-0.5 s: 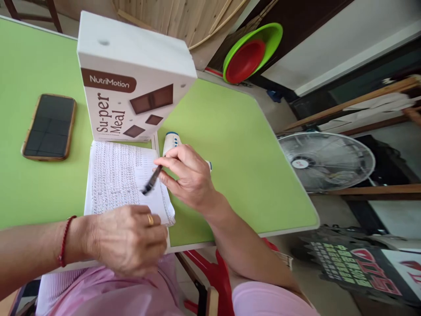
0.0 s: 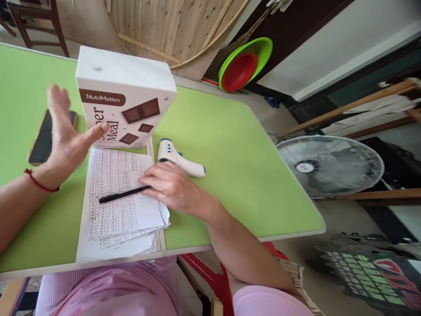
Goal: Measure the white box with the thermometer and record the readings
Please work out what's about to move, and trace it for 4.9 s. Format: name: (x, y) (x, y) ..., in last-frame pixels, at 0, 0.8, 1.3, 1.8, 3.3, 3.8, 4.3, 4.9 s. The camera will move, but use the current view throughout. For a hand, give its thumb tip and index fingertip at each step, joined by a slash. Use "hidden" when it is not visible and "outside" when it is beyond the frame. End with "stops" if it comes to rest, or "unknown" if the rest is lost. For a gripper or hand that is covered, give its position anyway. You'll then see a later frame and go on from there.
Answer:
white and blue infrared thermometer: (179, 160) (187, 157) (148, 166) (143, 166) (175, 157) stops
black pen: (127, 193) (126, 192) (126, 192) (126, 192) (126, 192) (126, 192) (139, 178) (173, 175)
right hand: (145, 188)/(142, 183) (174, 171)/(167, 161) (140, 176)/(146, 179) (132, 180)/(138, 182) (175, 169)/(177, 163) (170, 170)/(170, 152) (158, 178)/(156, 182) (143, 174)/(147, 177)

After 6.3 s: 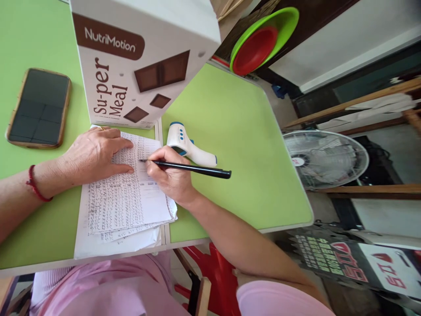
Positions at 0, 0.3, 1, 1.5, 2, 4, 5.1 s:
white NutriMotion box: (134, 70) (134, 70) (134, 70) (134, 70) (134, 70) hidden (142, 65)
white and blue infrared thermometer: (187, 147) (187, 147) (187, 147) (187, 147) (187, 147) (182, 143) (160, 148)
black pen: (185, 168) (186, 167) (189, 166) (189, 166) (189, 165) (118, 182) (118, 182)
right hand: (146, 162)/(151, 169) (147, 162)/(152, 168) (150, 161)/(154, 169) (152, 161)/(155, 168) (153, 161)/(155, 167) (187, 156)/(185, 143) (151, 159)/(149, 162)

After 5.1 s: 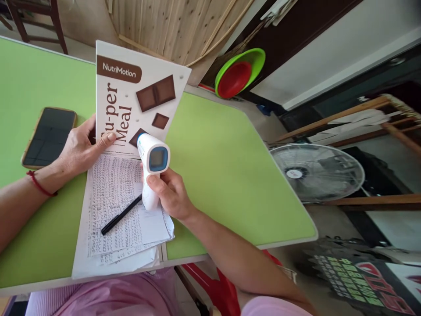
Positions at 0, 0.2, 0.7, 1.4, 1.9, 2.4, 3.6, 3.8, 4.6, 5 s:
white and blue infrared thermometer: (153, 169) (148, 169) (145, 169) (167, 163) (176, 156) (177, 162) stops
black pen: (125, 212) (125, 212) (125, 212) (125, 212) (125, 212) (120, 195) (172, 182) stops
left hand: (119, 134)/(113, 123) (119, 135)/(113, 125) (119, 135)/(113, 124) (117, 137)/(107, 123) (115, 144)/(102, 117) (113, 160)/(97, 115) (116, 168)/(102, 120) (117, 168)/(101, 119) (117, 168)/(102, 118) (116, 168)/(97, 117)
right hand: (145, 178)/(145, 181) (143, 177)/(143, 182) (136, 182)/(140, 180) (152, 178)/(159, 164) (174, 167)/(179, 165) (148, 183)/(141, 179) (141, 179)/(143, 183) (141, 179)/(142, 184) (142, 180)/(145, 185) (143, 179)/(146, 184)

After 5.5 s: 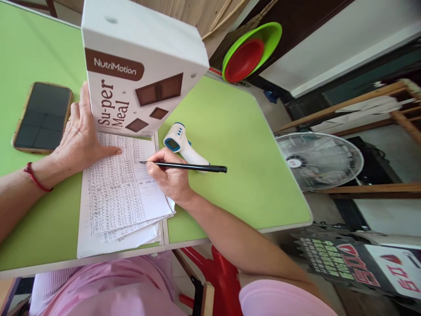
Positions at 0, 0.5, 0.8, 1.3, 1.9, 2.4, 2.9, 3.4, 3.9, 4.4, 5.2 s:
white NutriMotion box: (136, 85) (136, 85) (136, 85) (136, 85) (136, 85) (136, 85) (136, 85) (131, 88) (128, 30) (140, 83) (139, 82)
white and blue infrared thermometer: (183, 146) (183, 146) (183, 146) (183, 146) (183, 146) (183, 146) (183, 146) (183, 146) (197, 131) (161, 159) (156, 155)
black pen: (184, 166) (182, 166) (184, 165) (181, 166) (187, 164) (176, 187) (127, 189) (126, 193) stops
left hand: (116, 153)/(97, 96) (117, 153)/(101, 96) (118, 153)/(97, 94) (120, 152)/(101, 95) (119, 155)/(102, 101) (117, 154)/(98, 95) (116, 154)/(99, 95) (117, 134)/(91, 81) (118, 112)/(96, 75) (122, 119)/(115, 108) (122, 123)/(113, 109)
right hand: (148, 164)/(151, 169) (148, 164)/(152, 170) (149, 163)/(152, 169) (148, 164)/(150, 169) (152, 160)/(153, 164) (159, 157)/(153, 159) (146, 191)/(147, 186) (176, 155)/(188, 142) (177, 150)/(178, 151) (151, 166)/(154, 172) (145, 164)/(147, 168)

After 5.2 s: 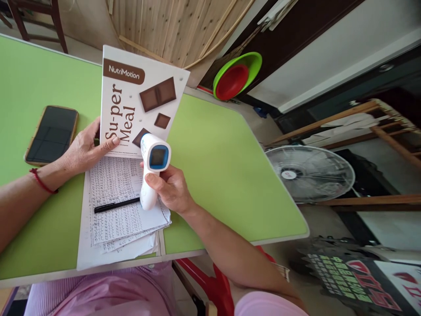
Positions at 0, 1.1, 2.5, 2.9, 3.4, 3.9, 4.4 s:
white and blue infrared thermometer: (153, 168) (179, 161) (181, 165) stops
black pen: (122, 203) (122, 203) (173, 176) stops
left hand: (124, 139)/(116, 127) (123, 162)/(103, 113) (128, 166)/(106, 116) (125, 167)/(108, 113) (127, 166)/(107, 115) (126, 167)/(103, 120) (119, 167)/(97, 116)
right hand: (143, 175)/(146, 179) (179, 172)/(186, 169) (143, 177)/(146, 178) stops

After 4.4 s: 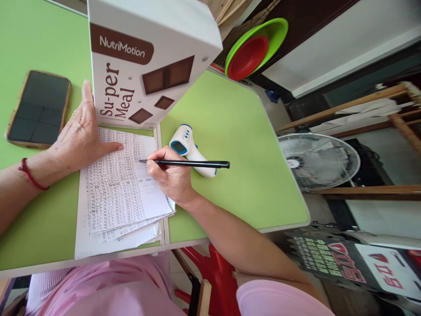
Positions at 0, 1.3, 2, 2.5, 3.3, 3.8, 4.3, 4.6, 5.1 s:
white NutriMotion box: (141, 72) (141, 72) (141, 72) (138, 73) (146, 64) (149, 61) (142, 62) (142, 66) (145, 55)
white and blue infrared thermometer: (190, 148) (190, 148) (190, 148) (190, 148) (185, 151) (158, 148) (154, 148) (154, 150) (167, 147)
black pen: (184, 163) (187, 160) (208, 161) (121, 194) stops
left hand: (117, 150)/(90, 87) (116, 150)/(87, 82) (119, 149)/(92, 86) (116, 116)/(102, 76) (123, 109)/(112, 100) (121, 106)/(114, 100) (119, 107)/(111, 100) (119, 108)/(111, 101) (120, 108)/(110, 97)
right hand: (148, 162)/(150, 165) (151, 160)/(153, 165) (162, 155)/(163, 157) (146, 187)/(143, 182) (175, 167)/(174, 170) (146, 158)/(149, 163) (142, 157)/(145, 161) (141, 157)/(145, 159) (150, 159)/(162, 157)

